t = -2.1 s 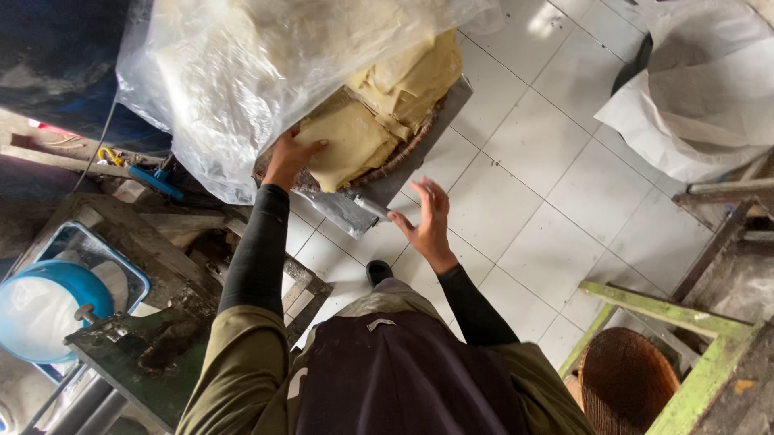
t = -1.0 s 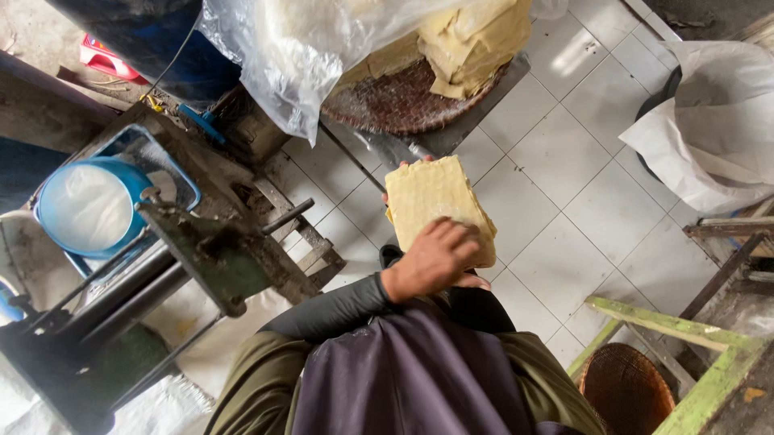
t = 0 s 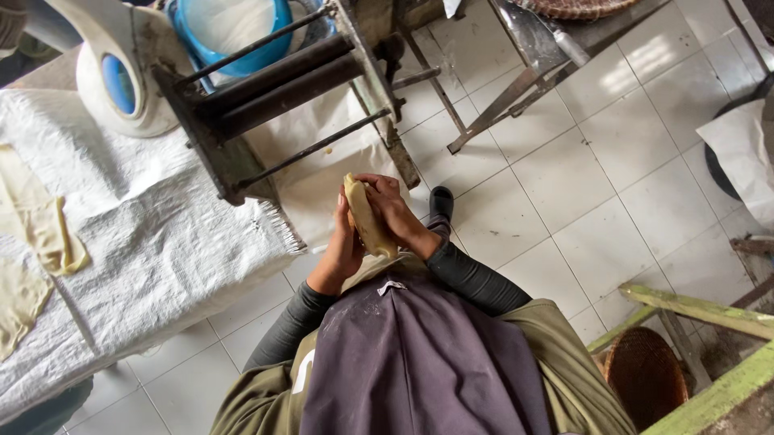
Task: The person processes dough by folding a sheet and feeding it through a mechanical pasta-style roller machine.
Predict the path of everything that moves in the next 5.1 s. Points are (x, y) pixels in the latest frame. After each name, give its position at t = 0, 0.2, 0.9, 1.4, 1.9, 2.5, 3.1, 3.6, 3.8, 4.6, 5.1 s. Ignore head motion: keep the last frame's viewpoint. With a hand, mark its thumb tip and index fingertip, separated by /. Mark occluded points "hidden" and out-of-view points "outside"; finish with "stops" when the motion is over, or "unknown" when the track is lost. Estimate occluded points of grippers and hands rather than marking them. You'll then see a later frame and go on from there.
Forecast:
stack of yellow dough sheets: (368, 217) (355, 207) (331, 198) (320, 200) (314, 199) (305, 223) (295, 225) (290, 235) (282, 241) (280, 247) (280, 240)
white paper liner: (324, 167) (324, 167) (324, 167) (324, 167) (324, 167) (324, 167) (324, 167) (324, 167) (324, 167) (304, 166) (305, 164)
thin yellow dough sheet: hidden hidden hidden hidden hidden (343, 196) (340, 185) (350, 164) (344, 193) (325, 197) (325, 197)
left hand: (340, 197)/(376, 192) (332, 194)/(355, 185) (343, 235)/(312, 190) (337, 224)/(290, 191) (321, 219)/(289, 191) (294, 233)/(278, 218) (274, 233)/(260, 221) (270, 247)/(258, 233) (262, 254)/(249, 240) (264, 263)/(250, 246) (267, 252)/(255, 233)
right hand: (369, 188)/(356, 181) (357, 186)/(356, 173) (349, 223)/(335, 199) (343, 205)/(332, 198) (327, 205)/(327, 193) (362, 174)/(364, 174) (339, 168)/(351, 160) (358, 153)/(362, 143) (338, 218)/(334, 206) (306, 127)/(306, 102) (320, 129)/(323, 117)

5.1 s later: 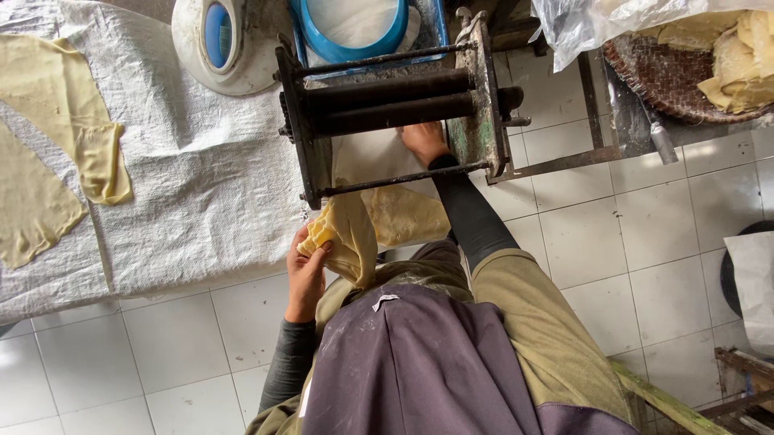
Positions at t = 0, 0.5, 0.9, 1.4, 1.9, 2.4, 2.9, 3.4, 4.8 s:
stack of yellow dough sheets: (342, 236) (341, 236) (338, 237) (339, 235) (338, 233) (338, 228) (338, 230) (338, 236) (369, 240)
white paper liner: (375, 160) (377, 154) (367, 138) (372, 137) (371, 143) (366, 68) (368, 79) (380, 139) (380, 139)
thin yellow dough sheet: (405, 215) (405, 215) (405, 215) (395, 160) (390, 149) (390, 149) (390, 149) (405, 150) (399, 167)
left hand: (327, 245)/(318, 221) (325, 241)/(315, 217) (322, 241)/(314, 218) (323, 236)/(314, 215) (322, 235)/(314, 215) (323, 230)/(315, 211) (323, 230)/(315, 210) (320, 230)/(315, 217) (348, 243)/(352, 239)
right hand: (397, 126)/(402, 115) (397, 110)/(402, 96) (397, 63)/(405, 47) (365, 126)/(367, 100) (395, 72)/(398, 58) (382, 49)/(394, 17) (374, 74)/(386, 45) (355, 148)/(360, 138) (378, 190)/(379, 177)

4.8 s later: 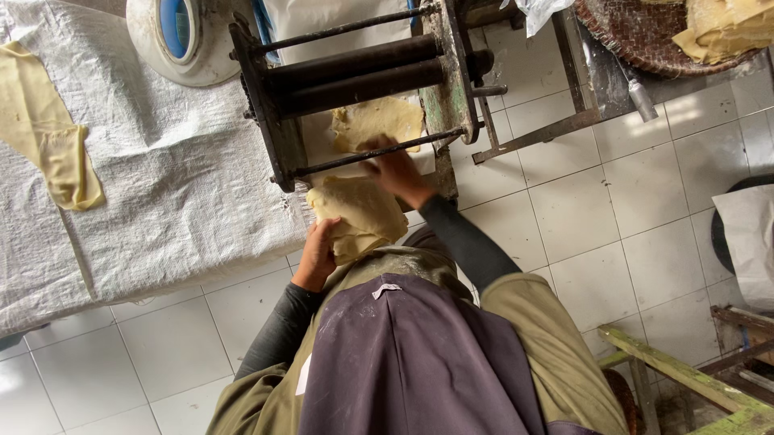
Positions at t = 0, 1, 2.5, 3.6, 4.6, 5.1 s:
stack of yellow dough sheets: (357, 215) (321, 239) (365, 228) (366, 188) stops
left hand: (336, 219)/(340, 216) (292, 251)/(303, 242) (327, 232)/(336, 228) (327, 175)/(344, 168) (339, 180)/(347, 167) (341, 179)/(351, 172)
right hand: (362, 164)/(362, 151) (363, 138)/(358, 136) (397, 183)/(388, 169) (354, 177)/(363, 148) (341, 173)/(342, 150) (363, 161)/(360, 146)

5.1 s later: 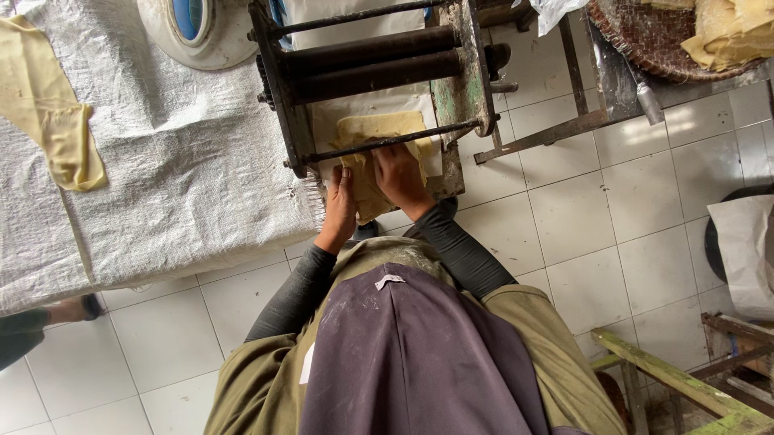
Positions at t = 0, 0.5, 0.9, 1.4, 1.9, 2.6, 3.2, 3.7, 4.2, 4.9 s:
stack of yellow dough sheets: (373, 181) (374, 185) (375, 183) (378, 182) (359, 195) (342, 219) (327, 238) (308, 245) (323, 271) (385, 252)
thin yellow dough sheet: hidden hidden hidden (409, 170) (429, 170) (382, 169) (375, 138) (396, 149) stops
left hand: (345, 172)/(355, 165) (355, 174)/(361, 162) (352, 174)/(361, 168) (365, 175)/(358, 166) (340, 187)/(337, 186) (327, 218)/(326, 201) (303, 243)/(304, 229) (280, 251)/(283, 237) (300, 277)/(302, 259) (351, 242)/(379, 222)
right hand: (368, 153)/(366, 139) (360, 159)/(359, 144) (383, 153)/(382, 153) (419, 158)/(425, 153) (453, 165)/(465, 150) (409, 147)/(410, 136) (398, 120)/(399, 107) (405, 167)/(417, 150) (406, 217)/(403, 210) (427, 239)/(414, 207)

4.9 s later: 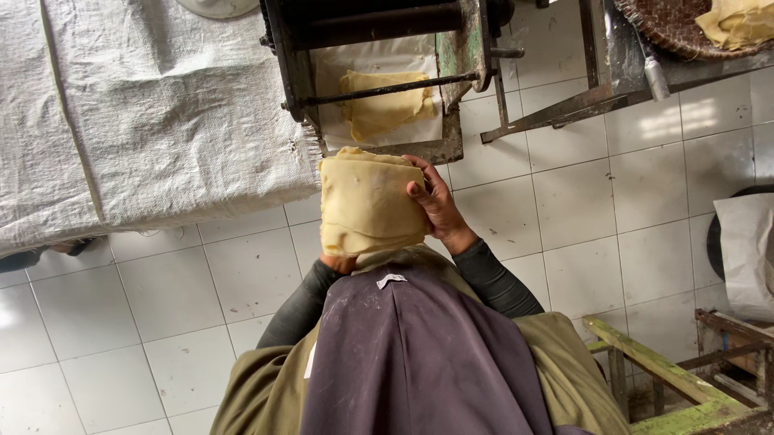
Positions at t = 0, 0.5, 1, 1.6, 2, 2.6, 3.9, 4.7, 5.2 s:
stack of yellow dough sheets: (370, 202) (376, 186) (373, 191) (381, 184) (379, 187) (364, 193) (360, 175) (384, 180) (376, 192)
thin yellow dough sheet: hidden hidden hidden hidden (390, 188) (421, 168) (392, 99) stops
left hand: (337, 190)/(367, 174) (365, 171)/(383, 152) (320, 165)/(348, 136) (384, 187)/(400, 167) (378, 177)/(389, 165) (360, 171)/(377, 156) (354, 164)/(376, 151) (393, 191)/(400, 174) (387, 195)/(395, 181)
right hand: (411, 188)/(402, 159) (421, 193)/(437, 149) (424, 187)/(432, 164) (373, 216)/(376, 183) (389, 179)/(390, 174) (437, 156)/(441, 149) (379, 197)/(382, 174) (366, 210)/(372, 199) (380, 171)/(386, 171)

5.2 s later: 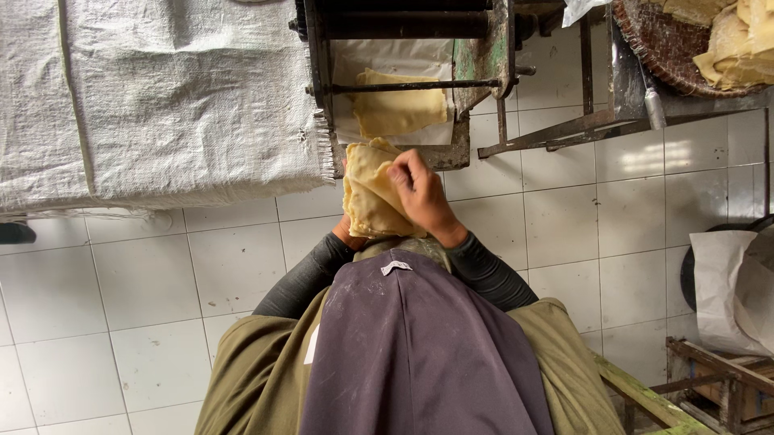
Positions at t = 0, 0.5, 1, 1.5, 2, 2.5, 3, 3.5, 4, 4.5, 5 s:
stack of yellow dough sheets: (377, 191) (372, 193) (292, 233) (295, 228) (330, 194) (369, 172) (382, 179) (382, 181) (376, 187) (372, 188) (330, 196)
thin yellow dough sheet: (389, 184) (394, 170) (392, 130) (405, 116) (408, 103) stops
thin yellow dough sheet: hidden hidden hidden hidden hidden hidden hidden (387, 179) (381, 175) (382, 172) (399, 164)
left hand: (388, 195)/(397, 181) (365, 174)/(382, 164) (288, 205)/(314, 190) (281, 200)/(311, 185) (312, 170)/(345, 159) (374, 183)/(389, 170) (336, 162)/(383, 154) (338, 162)/(387, 157) (332, 159)/(381, 155) (332, 162)/(382, 157) (279, 179)/(327, 161)
right hand: (388, 169)/(393, 169) (395, 156)/(403, 148) (400, 120)/(405, 107) (432, 107)/(440, 101) (424, 118)/(450, 96) (354, 205)/(354, 189) (371, 210)/(371, 200) (366, 210)/(373, 201) (386, 174)/(384, 179) (378, 177)/(386, 172) (429, 133)/(426, 120)

